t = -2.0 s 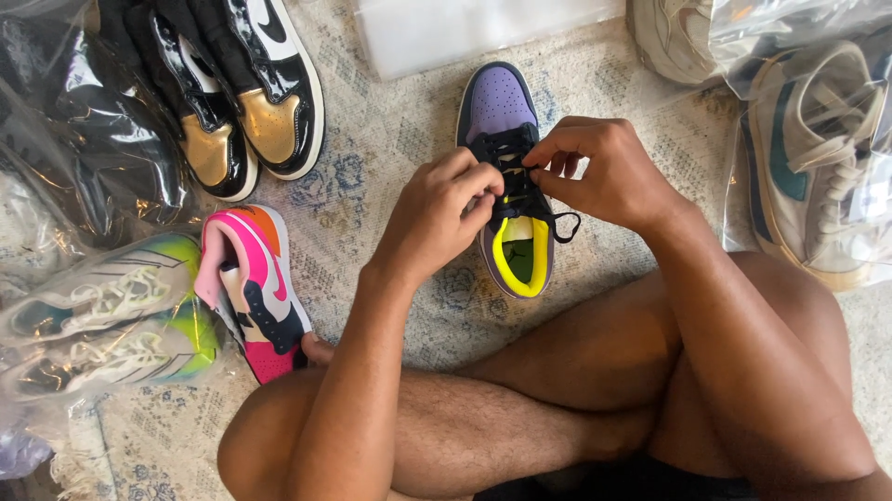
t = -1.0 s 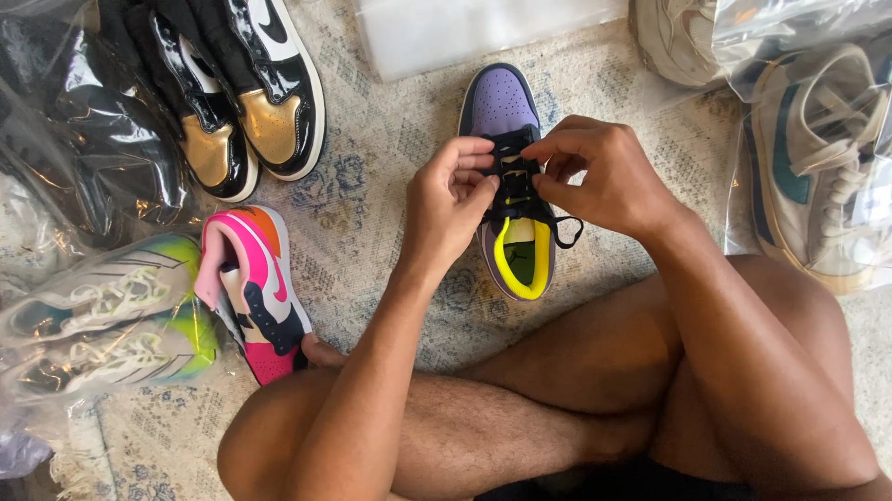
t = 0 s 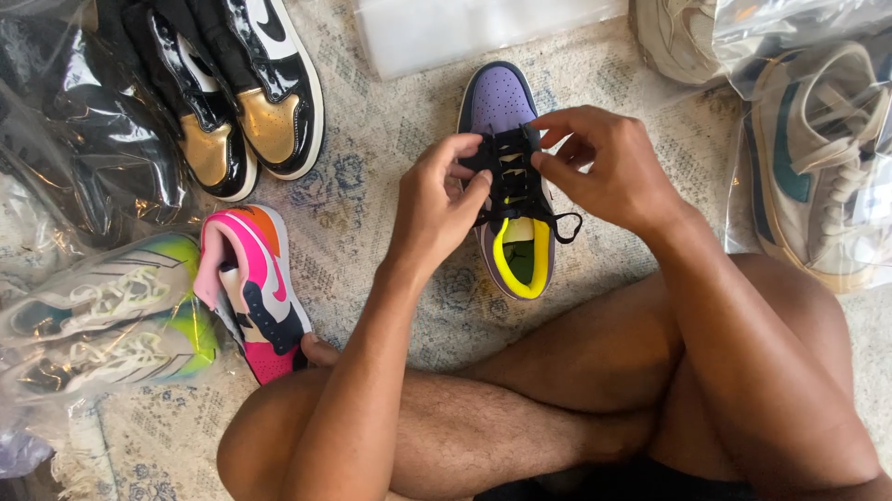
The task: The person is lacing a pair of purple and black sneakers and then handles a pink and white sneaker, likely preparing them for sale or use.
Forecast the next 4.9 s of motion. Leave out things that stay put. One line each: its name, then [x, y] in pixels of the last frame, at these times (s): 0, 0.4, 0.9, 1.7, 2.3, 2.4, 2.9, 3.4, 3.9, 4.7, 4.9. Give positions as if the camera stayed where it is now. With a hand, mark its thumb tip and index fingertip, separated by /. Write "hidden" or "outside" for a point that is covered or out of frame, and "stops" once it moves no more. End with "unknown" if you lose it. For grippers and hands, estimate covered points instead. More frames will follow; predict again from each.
left hand: [488, 178]/[481, 144] [498, 240]/[487, 218] [493, 237]/[487, 229] [487, 229]/[482, 228] [480, 229]/[476, 226] [476, 230]/[475, 226] [479, 234]/[470, 228] [479, 231]/[472, 229] [471, 225]/[470, 222] [464, 224]/[462, 228] [466, 223]/[468, 223]
right hand: [545, 163]/[539, 133] [563, 243]/[573, 227] [578, 214]/[566, 205] [598, 205]/[599, 203] [599, 201]/[601, 203] [600, 199]/[602, 201] [595, 202]/[597, 205] [574, 212]/[574, 206] [581, 209]/[581, 208] [582, 213]/[587, 216] [584, 211]/[588, 216]

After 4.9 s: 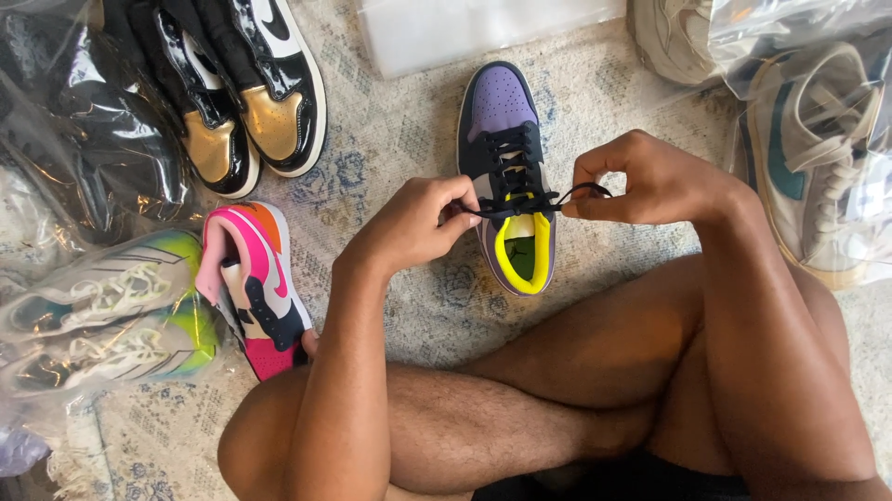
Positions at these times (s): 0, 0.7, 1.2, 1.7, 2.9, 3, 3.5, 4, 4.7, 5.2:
purple and black sneaker: [507, 177] [507, 176] [505, 175] [508, 182] [514, 186] [513, 190] [513, 183] [515, 188] [520, 186] [537, 202]
left hand: [467, 222]/[469, 221] [471, 209]/[483, 209] [534, 244]/[526, 216] [528, 218]/[524, 239] [504, 229]/[504, 233] [501, 228]/[502, 227] [499, 218]/[500, 220] [505, 222]/[507, 218] [495, 220]/[492, 190] [462, 244]/[481, 205]
right hand: [584, 209]/[588, 214] [577, 203]/[580, 211] [573, 169]/[568, 149] [531, 144]/[543, 127] [532, 228]/[548, 232] [535, 225]/[550, 231] [532, 227]/[547, 231] [529, 233]/[549, 243] [531, 231]/[546, 237] [614, 146]/[677, 72]

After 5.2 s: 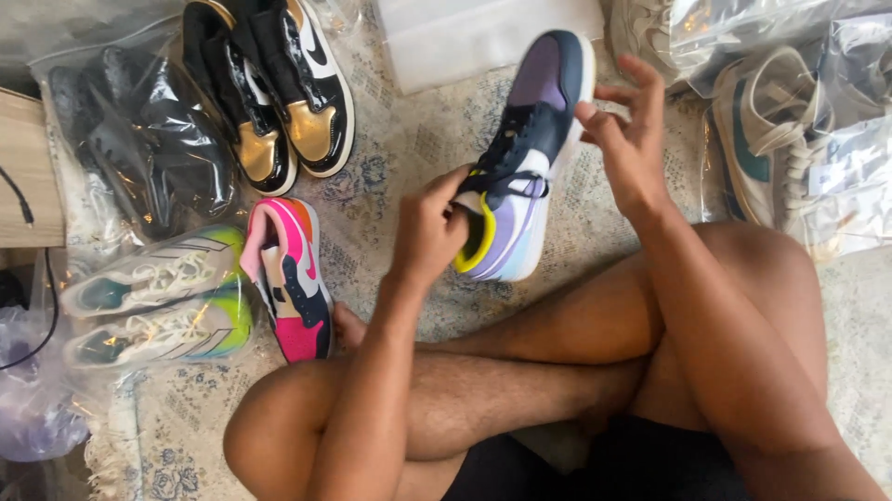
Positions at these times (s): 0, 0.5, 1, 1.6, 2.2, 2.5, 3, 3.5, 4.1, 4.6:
purple and black sneaker: [524, 161] [529, 187] [527, 150] [493, 130] [548, 133] [523, 117] [485, 223] [483, 211] [495, 152] [492, 147]
left hand: [463, 202]/[478, 164] [452, 209]/[486, 178] [419, 146]/[439, 154] [417, 140]/[411, 155] [435, 133]/[471, 156] [440, 168]/[458, 140] [359, 131]/[394, 109] [371, 124]/[401, 109] [467, 155]/[433, 102] [458, 143]/[456, 113]
right hand: [581, 112]/[625, 57] [572, 111]/[578, 97] [596, 77]/[600, 89] [578, 79]/[587, 86] [694, 38]/[646, 88] [668, 37]/[615, 43] [582, 172]/[493, 118] [515, 239]/[471, 162] [507, 203]/[508, 111] [496, 137]/[524, 66]

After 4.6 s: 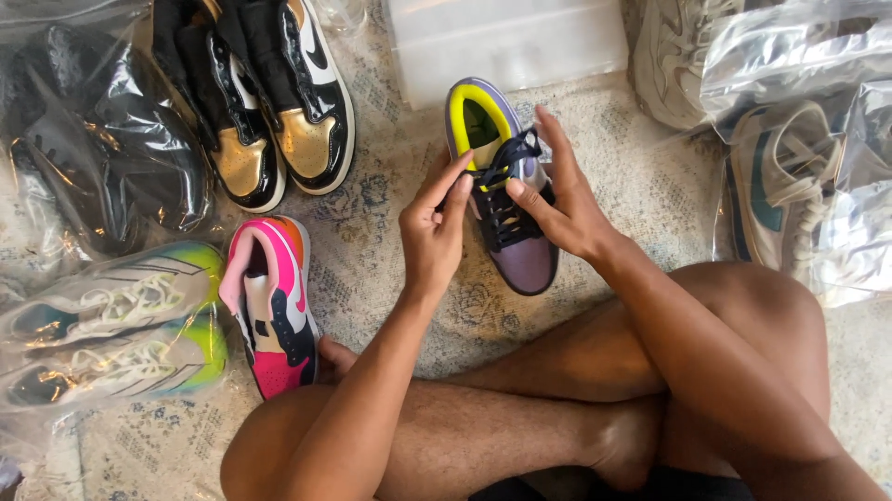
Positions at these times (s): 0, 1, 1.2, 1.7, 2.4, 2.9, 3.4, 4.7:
purple and black sneaker: [505, 188] [509, 186] [510, 187] [505, 181] [502, 183] [539, 147] [589, 80] [592, 62]
left hand: [468, 181]/[469, 149] [472, 186]/[471, 169] [459, 183]/[466, 166] [477, 212]/[475, 203] [480, 263]/[407, 166] [484, 273]/[406, 168] [482, 273]/[405, 170] [293, 262]/[271, 264]
right hand: [510, 177]/[543, 103] [539, 174]/[542, 163] [545, 187]/[556, 200] [529, 230]/[567, 230] [480, 224]/[542, 138] [504, 188]/[568, 118] [554, 119]/[625, 57] [465, 217]/[468, 158]

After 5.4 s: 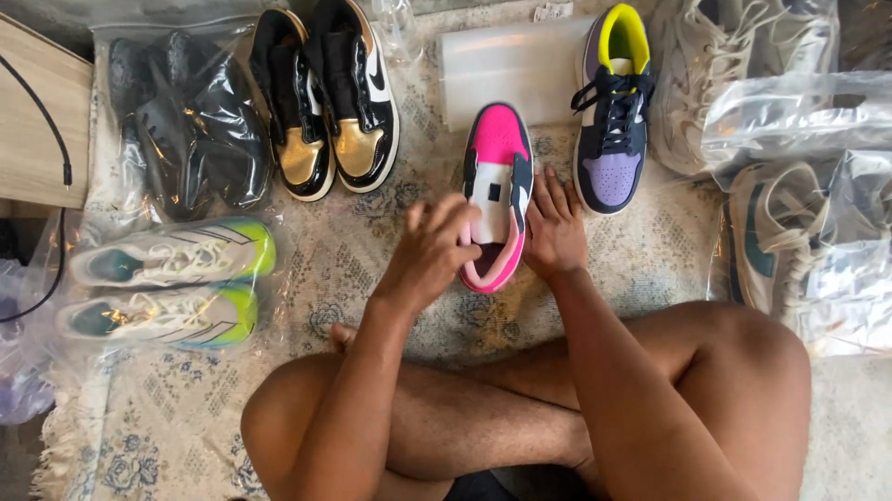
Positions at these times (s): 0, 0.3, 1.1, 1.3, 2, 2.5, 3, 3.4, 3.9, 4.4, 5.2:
pink and white sneaker: [496, 198] [490, 190] [486, 186] [503, 183] [509, 188] [505, 174] [532, 183] [535, 187] [494, 173] [505, 181] [507, 214]
left hand: [470, 256]/[476, 254] [488, 234]/[447, 184] [445, 196]/[406, 134] [453, 173]/[432, 135] [445, 136]/[433, 124] [492, 177]/[463, 107] [543, 209]/[525, 120] [547, 202]/[529, 126] [527, 169]/[406, 115] [494, 186]/[458, 113] [496, 199]/[506, 171]
right hand: [513, 211]/[521, 189] [521, 207]/[518, 181] [614, 169]/[594, 141] [576, 205]/[575, 157] [565, 268]/[563, 217] [552, 274]/[544, 198] [537, 281]/[527, 210] [534, 281]/[535, 230] [503, 271]/[540, 182] [522, 234]/[536, 173] [525, 256]/[546, 173]

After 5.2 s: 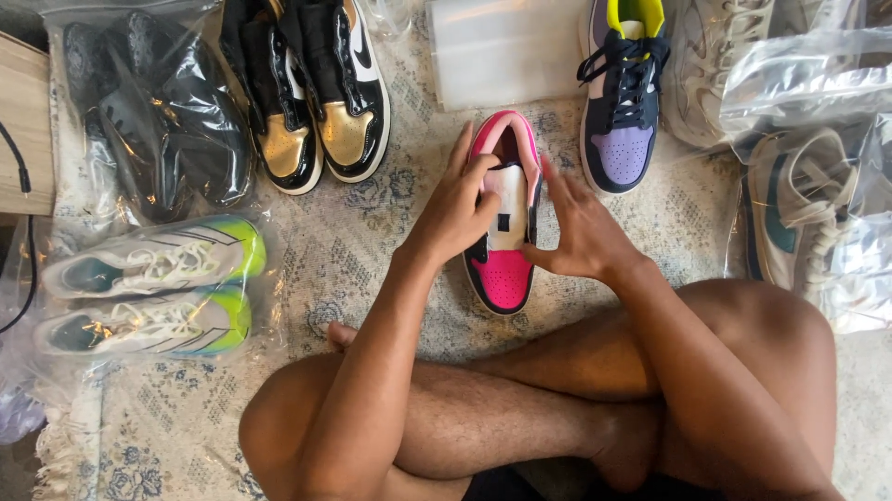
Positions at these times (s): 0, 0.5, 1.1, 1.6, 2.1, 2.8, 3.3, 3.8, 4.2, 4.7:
pink and white sneaker: [503, 212] [506, 219] [505, 216] [498, 216] [499, 214] [497, 215] [499, 215] [500, 224] stops
left hand: [490, 195]/[500, 163] [500, 209]/[506, 181] [498, 195]/[480, 191] [494, 228]/[479, 199] [507, 228]/[479, 198] [489, 232]/[479, 211] [488, 299]/[489, 279] [502, 285]/[485, 215] stops
right hand: [524, 253]/[542, 160] [521, 219]/[526, 193] [521, 190]/[529, 179] [508, 190]/[520, 177] [511, 190]/[522, 177] [517, 216]/[519, 198] [573, 293]/[536, 282] [496, 232]/[500, 234] [501, 226]/[503, 228] [505, 209]/[502, 201]

